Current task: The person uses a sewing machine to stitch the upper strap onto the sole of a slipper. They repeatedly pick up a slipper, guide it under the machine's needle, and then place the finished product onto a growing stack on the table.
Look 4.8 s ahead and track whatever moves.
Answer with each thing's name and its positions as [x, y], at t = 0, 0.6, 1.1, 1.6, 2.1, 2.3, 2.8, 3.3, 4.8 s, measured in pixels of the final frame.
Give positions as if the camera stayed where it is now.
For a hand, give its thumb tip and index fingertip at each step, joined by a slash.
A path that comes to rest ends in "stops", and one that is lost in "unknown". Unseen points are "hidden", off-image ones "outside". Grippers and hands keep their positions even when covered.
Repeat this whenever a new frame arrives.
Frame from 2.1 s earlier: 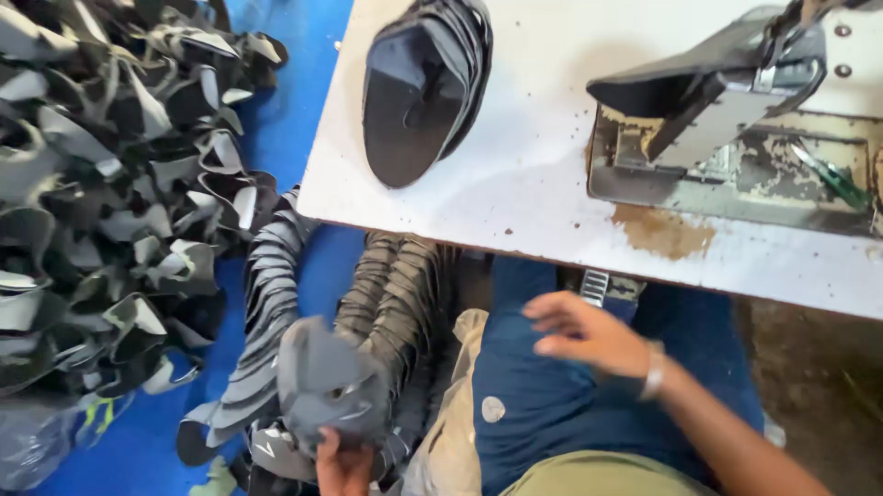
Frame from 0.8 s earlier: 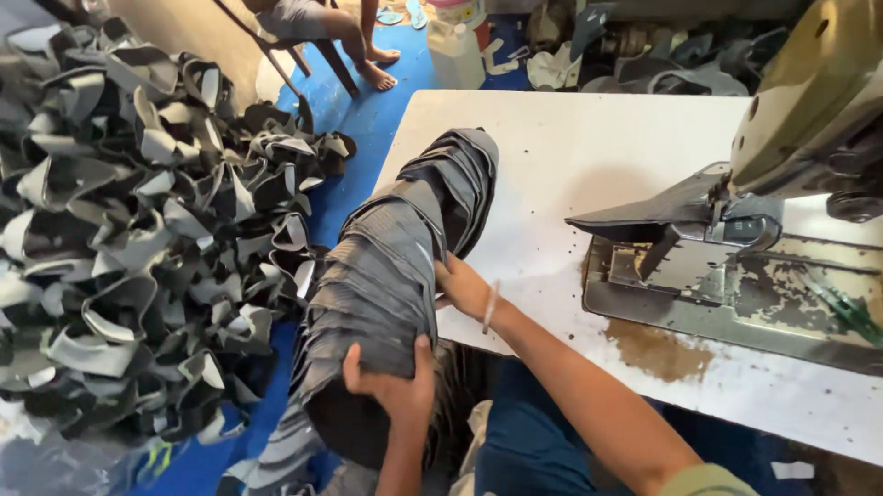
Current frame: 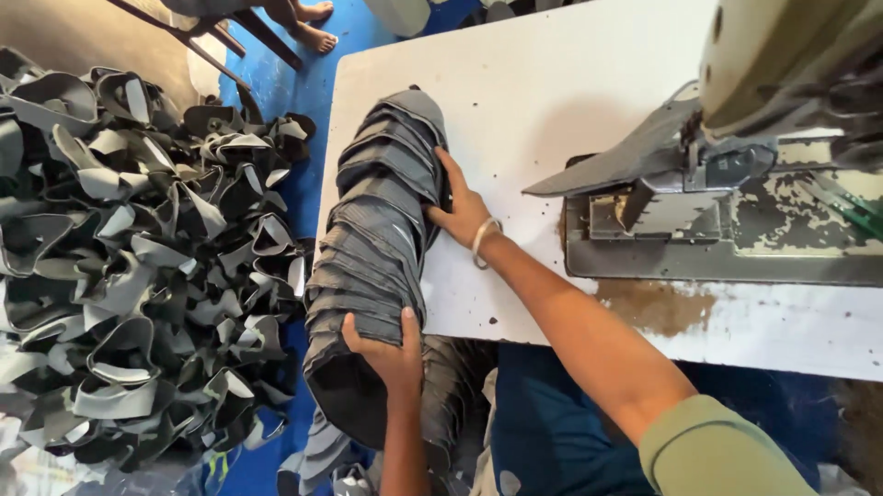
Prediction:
long stack of grey shoe uppers: [366, 296] [369, 279] [366, 262] [353, 272] stops
short stack of grey shoe uppers: [397, 145] [363, 199] [381, 164] stops
long stack of grey shoe uppers: [448, 386] [448, 386] [448, 386] [448, 386] [448, 386] [448, 386] [423, 423] [407, 426] outside
left hand: [408, 312]/[348, 316] [401, 281]/[341, 285] [406, 283]/[340, 277] outside [487, 449]/[453, 445] [470, 433]/[441, 433] [473, 409]/[449, 418] [442, 395]/[413, 413] outside
right hand: [428, 212]/[443, 148] [459, 325]/[447, 279] [507, 388]/[466, 361] [510, 392]/[458, 386] [495, 381]/[453, 390] [502, 384]/[458, 393] [501, 394]/[455, 406] [500, 393]/[459, 408] outside/[434, 424]

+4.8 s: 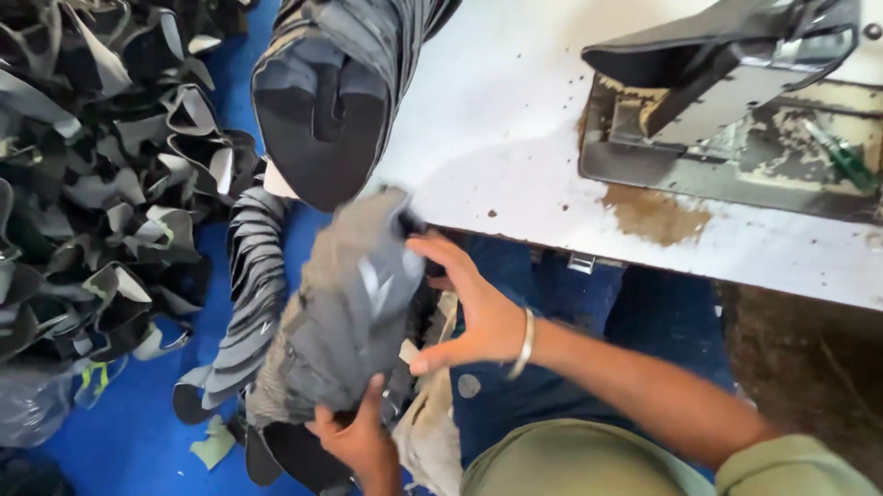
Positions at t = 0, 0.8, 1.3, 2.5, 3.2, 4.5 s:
long stack of grey shoe uppers: [338, 317] [495, 205] [500, 81] [486, 61] [453, 83] [467, 79]
left hand: [378, 378]/[344, 374] [520, 240]/[430, 223] [511, 119]/[427, 129] [484, 77]/[415, 71] [474, 90]/[417, 66] [467, 98]/[419, 89]
right hand: [423, 364]/[410, 249] [563, 92]/[572, 60] outside [712, 269]/[698, 257] [700, 246]/[702, 234] [683, 257]/[687, 249]

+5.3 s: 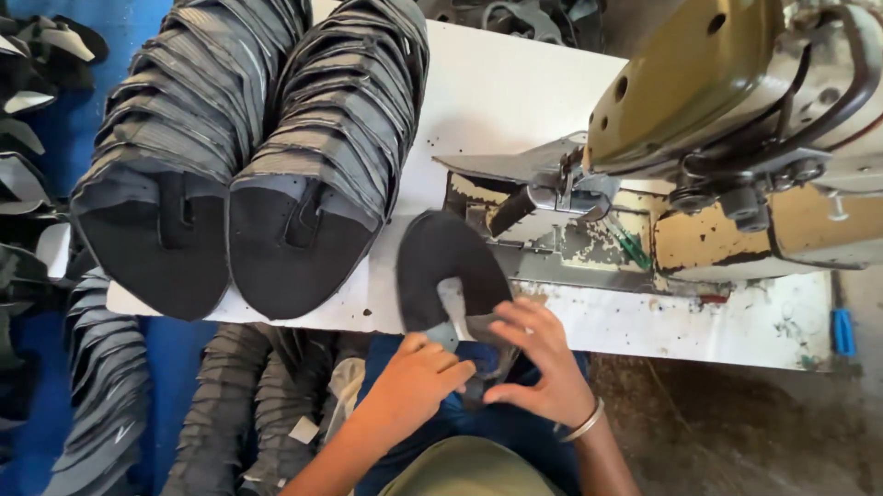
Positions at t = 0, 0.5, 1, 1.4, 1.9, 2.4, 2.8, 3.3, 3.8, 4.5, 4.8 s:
grey shoe upper: [524, 165] [524, 165] [524, 165] [524, 165] [524, 165] [524, 165] [524, 165] [524, 165] [575, 208] hidden hidden
grey shoe upper: [453, 296] [437, 306] [450, 342] [455, 303] [477, 208] [483, 200] [504, 200] [508, 189] [504, 174] [516, 215] [510, 213]
left hand: [451, 386]/[467, 374] [387, 380]/[386, 334] [461, 427]/[465, 391] [524, 393]/[520, 355] [562, 268]/[540, 214] [561, 251]/[538, 198] [552, 227]/[545, 180] [548, 233]/[548, 186] [548, 236]/[549, 184] [538, 252]/[544, 219] [530, 222]/[539, 194]
right hand: [486, 393]/[496, 327] [445, 426]/[450, 396] [492, 402]/[481, 381] [522, 349]/[517, 335] [556, 235]/[578, 242] [563, 229]/[583, 232] [847, 256]/[872, 272] [862, 264]/[870, 271] [575, 169]/[594, 138] [581, 225]/[551, 222] [560, 230]/[544, 208]

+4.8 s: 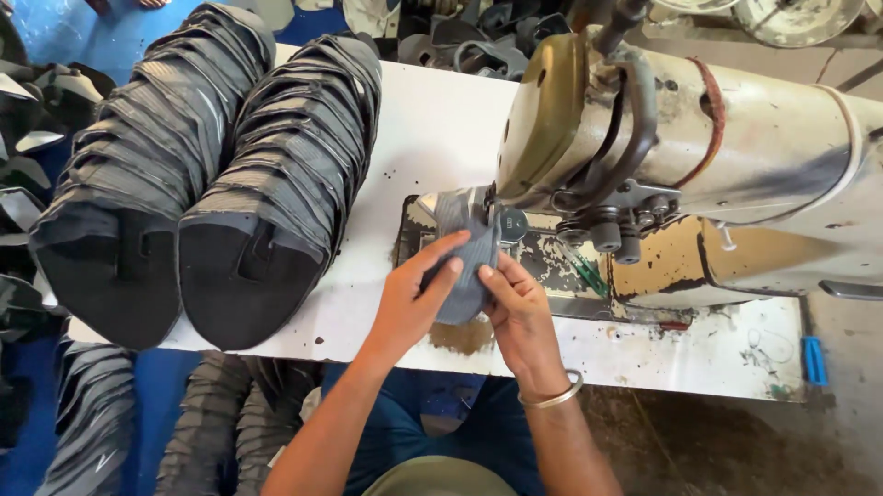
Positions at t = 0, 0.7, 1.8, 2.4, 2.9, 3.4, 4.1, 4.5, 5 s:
grey shoe upper: [462, 251] [464, 220] [456, 229] [452, 219] [447, 201] stops
grey shoe upper: hidden hidden hidden hidden hidden [239, 265] [370, 352] [368, 373] [394, 337]
left hand: [457, 265]/[465, 238] [461, 263]/[465, 231] [463, 229]/[439, 193] [465, 216]/[452, 190] [456, 159]/[454, 138] [326, 242]/[287, 210] [368, 429]/[376, 414] [378, 439]/[351, 383] [457, 424]/[455, 402]
right hand: [490, 270]/[477, 249] [474, 277]/[465, 267] [490, 266]/[487, 245] [501, 284]/[494, 277] [468, 326]/[471, 326] [462, 323]/[466, 323] [400, 434]/[397, 403] [409, 429]/[413, 407] [459, 394]/[457, 379]

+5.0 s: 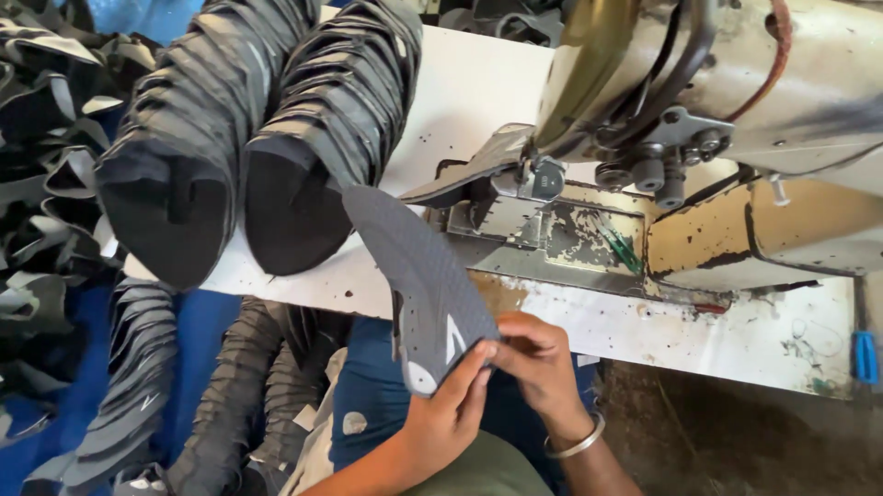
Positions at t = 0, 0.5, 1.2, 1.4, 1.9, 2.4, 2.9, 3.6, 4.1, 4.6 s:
grey shoe upper: [483, 163] [483, 163] [483, 163] [483, 163] [574, 207] [607, 14] hidden hidden hidden hidden
grey shoe upper: [428, 289] [474, 189] [492, 191] [497, 185] [486, 172] [489, 171] [495, 212] [496, 187] [492, 185] [492, 172]
left hand: [486, 377]/[487, 352] [535, 253]/[519, 204] [505, 215]/[510, 172] [506, 219]/[512, 173] [501, 226]/[506, 179] [495, 245]/[495, 206] [491, 217]/[498, 192] [483, 170]/[487, 142] [490, 219]/[487, 172] [503, 181]/[491, 137]
right hand: [489, 351]/[487, 337] [535, 231]/[560, 223] unknown

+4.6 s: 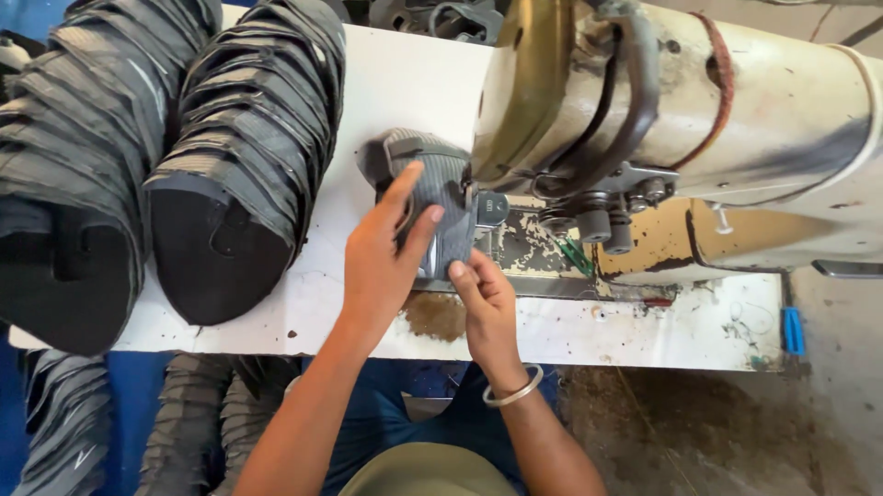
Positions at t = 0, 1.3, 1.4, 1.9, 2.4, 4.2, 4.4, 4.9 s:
grey shoe upper: [430, 200] [430, 182] [430, 182] [430, 182] [430, 182] [430, 182] [430, 182] [511, 227]
grey shoe upper: hidden hidden hidden [213, 260] [341, 350] [428, 203] [437, 205] [426, 201]
left hand: [439, 221]/[421, 174] [382, 167]/[373, 142] [299, 203]/[281, 188] [308, 238]/[255, 216] [348, 428]/[350, 409] [438, 238]/[445, 189] [446, 251]/[450, 198] [444, 255]/[445, 203]
right hand: [459, 268]/[448, 249] [517, 224]/[516, 219] [517, 236]/[513, 232] [452, 321]/[449, 324] [372, 427]/[362, 383] unknown

